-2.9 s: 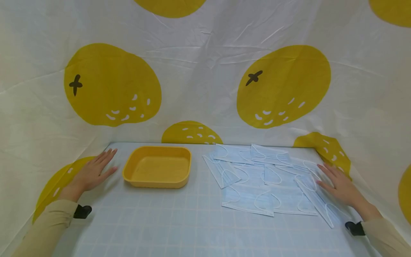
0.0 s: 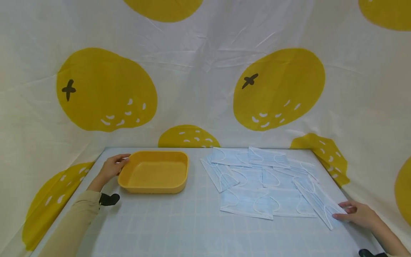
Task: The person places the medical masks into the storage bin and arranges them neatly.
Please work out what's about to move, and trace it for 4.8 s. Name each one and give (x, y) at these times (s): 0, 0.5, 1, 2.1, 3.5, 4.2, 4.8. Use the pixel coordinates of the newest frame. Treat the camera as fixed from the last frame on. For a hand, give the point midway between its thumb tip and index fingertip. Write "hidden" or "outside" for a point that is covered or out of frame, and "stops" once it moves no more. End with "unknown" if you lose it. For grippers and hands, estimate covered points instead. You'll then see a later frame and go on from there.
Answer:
light blue medical mask: hidden hidden hidden (319, 187) (282, 175) (261, 172) (246, 171)

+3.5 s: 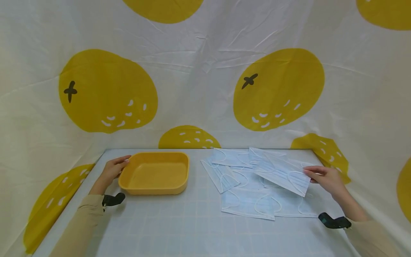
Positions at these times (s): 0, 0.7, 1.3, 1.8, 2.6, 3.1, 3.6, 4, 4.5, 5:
light blue medical mask: (283, 175) (262, 172) (247, 171) (234, 169) (217, 169) (207, 165) (195, 164) (186, 162) (174, 163) (165, 166)
right hand: (306, 171) (284, 167) (267, 166) (254, 164) (236, 162) (226, 158) (213, 157) (204, 155) (191, 156) (181, 158)

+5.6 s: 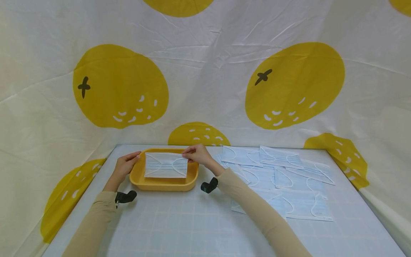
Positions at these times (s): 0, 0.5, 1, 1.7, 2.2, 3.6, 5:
light blue medical mask: (166, 165) (162, 168) (159, 169) (159, 170) (161, 172) stops
right hand: (181, 156) (176, 158) (173, 159) (172, 161) (174, 162) (184, 159) (219, 162)

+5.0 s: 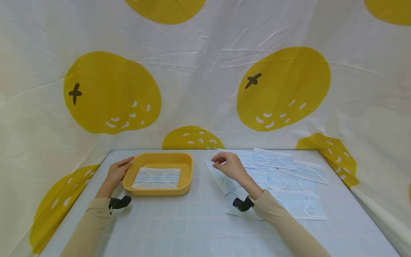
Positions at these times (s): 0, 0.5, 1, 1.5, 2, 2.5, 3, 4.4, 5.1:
right hand: (212, 165) (226, 172) (241, 176) (256, 179) (265, 187) (272, 193) (270, 195) (271, 197) (277, 195)

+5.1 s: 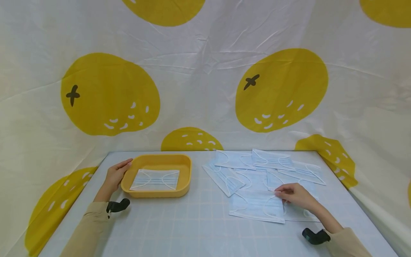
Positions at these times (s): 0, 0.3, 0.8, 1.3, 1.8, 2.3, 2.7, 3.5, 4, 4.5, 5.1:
light blue medical mask: (256, 207) (259, 206) (265, 204) (268, 202) (271, 199) (276, 197) (280, 198) (290, 194) (287, 200) (290, 201) (287, 203)
light blue medical mask: (224, 179) (225, 179) (225, 179) (225, 179) (226, 178) (226, 179) (227, 181) (231, 184) (232, 185) (235, 184) (232, 186)
right hand: (276, 196) (279, 196) (284, 194) (286, 189) (290, 185) (294, 185) (299, 185) (312, 181) (309, 187) (311, 193) (308, 195)

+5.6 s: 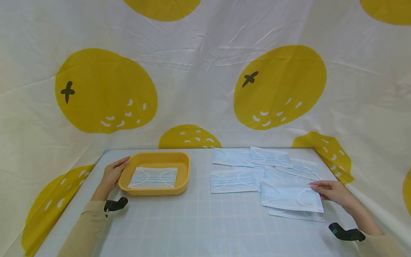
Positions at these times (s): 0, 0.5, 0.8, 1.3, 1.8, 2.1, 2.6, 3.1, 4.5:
light blue medical mask: (291, 196) (291, 189) (279, 184) (258, 181) (241, 177) (231, 174) (218, 170) (207, 168) (174, 167)
right hand: (314, 188) (312, 179) (300, 175) (276, 170) (259, 166) (250, 163) (237, 160) (226, 158) (192, 156)

